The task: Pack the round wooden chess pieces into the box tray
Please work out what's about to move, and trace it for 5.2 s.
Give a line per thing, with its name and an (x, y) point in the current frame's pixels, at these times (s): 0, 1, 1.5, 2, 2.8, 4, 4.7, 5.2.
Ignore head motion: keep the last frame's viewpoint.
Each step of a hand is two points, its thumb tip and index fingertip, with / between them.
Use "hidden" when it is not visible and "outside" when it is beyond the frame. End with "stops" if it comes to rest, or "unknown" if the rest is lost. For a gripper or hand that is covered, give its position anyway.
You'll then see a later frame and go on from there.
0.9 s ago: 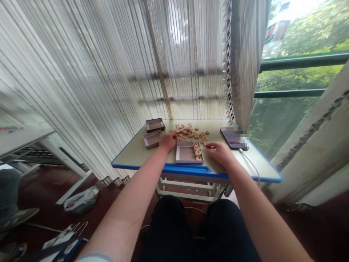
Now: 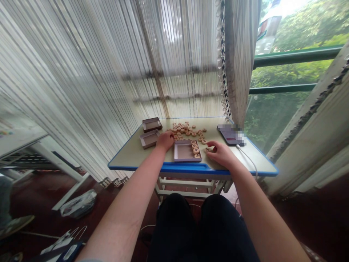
round wooden chess piece: (208, 148) (198, 152) (198, 151) hidden hidden hidden hidden hidden
left hand: (171, 137)/(174, 137) (171, 136)/(175, 137) (160, 133)/(165, 128) (170, 124)/(175, 120) (179, 130)/(180, 130) (180, 131)/(181, 128) (176, 131)/(180, 131) (175, 131)/(179, 126)
right hand: (208, 152)/(206, 145) (198, 158)/(196, 153) (199, 156)/(197, 151) (191, 124)/(188, 122) (185, 133)/(184, 134) (189, 133)/(189, 133) (194, 128)/(191, 127) (191, 131)/(192, 132)

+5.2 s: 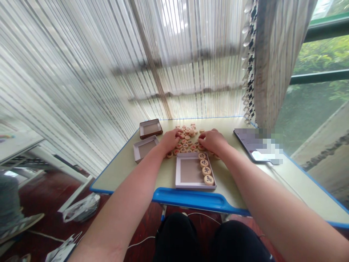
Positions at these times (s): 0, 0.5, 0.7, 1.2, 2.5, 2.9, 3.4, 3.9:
left hand: (178, 139)/(183, 132) (186, 139)/(189, 138) (189, 139)/(189, 139) (186, 140)/(187, 140) (184, 137)/(184, 137) (176, 134)/(181, 131) (172, 138)/(175, 135) (163, 138)/(168, 137)
right hand: (199, 140)/(199, 140) (202, 139)/(199, 138) (207, 138)/(202, 137) (210, 139)/(208, 137) (215, 133)/(212, 131) (212, 134)/(211, 134) (203, 132)/(201, 126) (198, 138)/(195, 137)

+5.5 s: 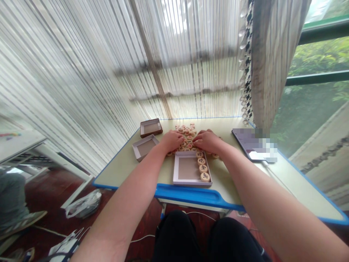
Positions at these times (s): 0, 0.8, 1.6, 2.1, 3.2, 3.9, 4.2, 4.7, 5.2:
left hand: (183, 138)/(184, 141) (182, 137)/(182, 139) (172, 133)/(176, 130) (175, 133)/(179, 133) (172, 133)/(175, 130) (180, 132)/(178, 133) (181, 133)/(179, 136) (179, 134)/(178, 136) (178, 133)/(175, 135)
right hand: (194, 142)/(193, 142) (213, 132)/(210, 127) (233, 118)/(230, 114) (199, 135)/(198, 135) (197, 136)/(197, 137) (194, 140)/(194, 139) (195, 138)/(196, 139) (200, 124)/(200, 129) (187, 126)/(187, 127)

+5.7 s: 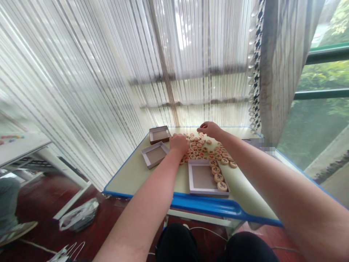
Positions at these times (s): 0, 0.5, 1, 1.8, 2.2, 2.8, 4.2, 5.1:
round wooden chess piece: (200, 130) (206, 148) (202, 166) (204, 166) stops
left hand: (188, 139)/(185, 139) (190, 141)/(191, 138) (190, 146)/(192, 143) (196, 149)/(193, 146) (196, 149)/(192, 150) (194, 150)/(193, 151) (188, 148)/(191, 146) (195, 146)/(196, 145)
right hand: (198, 130)/(200, 129) (207, 154)/(205, 150) (205, 172)/(203, 169) (206, 169)/(203, 169) (207, 167)/(205, 167) (207, 166)/(204, 165) (222, 149)/(218, 145) (228, 145)/(224, 140)

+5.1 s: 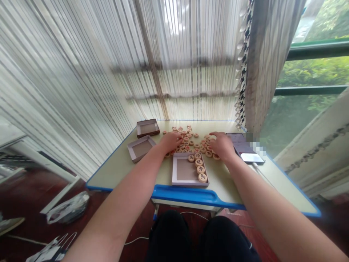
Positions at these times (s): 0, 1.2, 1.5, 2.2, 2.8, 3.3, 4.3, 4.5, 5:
round wooden chess piece: hidden hidden hidden hidden hidden hidden (183, 140) (187, 145) (190, 155)
left hand: (182, 140)/(184, 139) (172, 136)/(176, 134) (178, 139)/(178, 138) (179, 138)/(178, 138) (182, 143)/(183, 142) (183, 145)/(184, 141) (184, 143)/(184, 139) (188, 148)/(188, 143) (192, 159)/(192, 152)
right hand: (213, 139)/(210, 134) (206, 141)/(204, 139) (195, 141)/(194, 141) (206, 137)/(203, 135) (201, 142)/(197, 141) (205, 142)/(200, 141) (200, 139)/(197, 138) (203, 139)/(200, 137) (216, 145)/(213, 141)

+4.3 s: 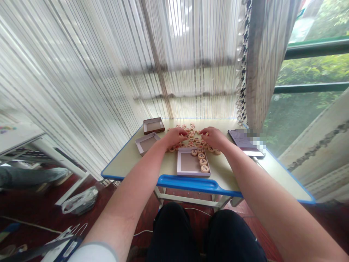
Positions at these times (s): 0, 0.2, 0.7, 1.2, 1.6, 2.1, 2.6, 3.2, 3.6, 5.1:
round wooden chess piece: (187, 136) (191, 140) (193, 148) (194, 149) (194, 149) (194, 149) (195, 150) (195, 150) (193, 148) (187, 149)
left hand: (188, 138)/(188, 135) (192, 142)/(191, 138) (195, 152)/(195, 146) (195, 153)/(194, 148) (196, 154)/(195, 148) (196, 154)/(196, 148) (197, 155)/(196, 149) (196, 154)/(196, 148) (194, 148)/(193, 144) (190, 152)/(189, 147)
right hand: (203, 135)/(200, 134) (206, 135)/(203, 132) (218, 139)/(215, 136) (215, 141)/(213, 138) (216, 141)/(213, 138) (211, 148)/(211, 148) (211, 149)/(211, 148) (210, 149)/(212, 148) (210, 147)/(212, 145) (216, 137)/(215, 133)

